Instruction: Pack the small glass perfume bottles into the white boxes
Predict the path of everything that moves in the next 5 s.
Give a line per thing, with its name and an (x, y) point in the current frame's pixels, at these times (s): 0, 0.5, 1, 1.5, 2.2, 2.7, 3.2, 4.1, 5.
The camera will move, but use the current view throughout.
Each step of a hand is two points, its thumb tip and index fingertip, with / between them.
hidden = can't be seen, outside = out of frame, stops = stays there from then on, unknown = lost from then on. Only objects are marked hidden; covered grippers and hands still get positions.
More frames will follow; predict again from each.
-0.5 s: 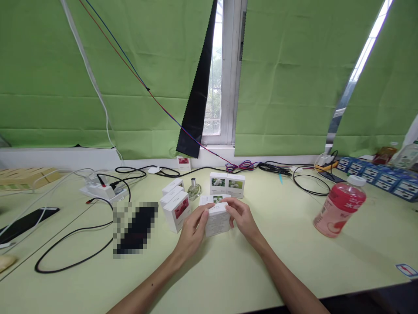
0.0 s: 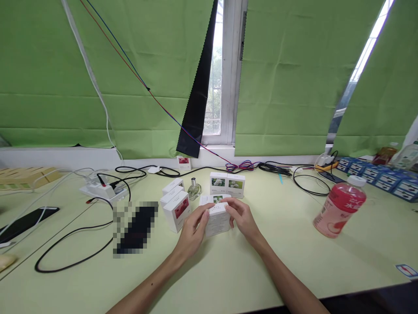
left hand: (209, 212)/(215, 204) (209, 212)/(214, 204) (209, 212)/(215, 204) (209, 211)/(215, 204) (208, 213)/(219, 210) (215, 221)/(220, 209) (214, 219)/(219, 208) (219, 227)/(222, 207) (220, 231)/(221, 204)
right hand: (225, 205)/(220, 204) (225, 205)/(220, 204) (225, 205)/(220, 204) (225, 206)/(221, 204) (224, 206)/(220, 204) (226, 204)/(220, 203) (225, 203)/(218, 200) (221, 211)/(219, 197) (216, 221)/(216, 198)

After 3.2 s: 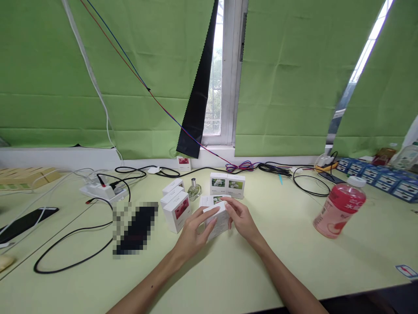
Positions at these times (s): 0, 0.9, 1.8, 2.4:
white perfume box with green picture: (217, 219) (219, 220) (223, 220) (226, 217)
left hand: (214, 220)/(219, 208) (219, 228)/(222, 207) (220, 232)/(221, 205) (220, 234)/(215, 204)
right hand: (226, 204)/(219, 200) (221, 212)/(220, 197) (216, 222)/(216, 199) (226, 210)/(221, 198)

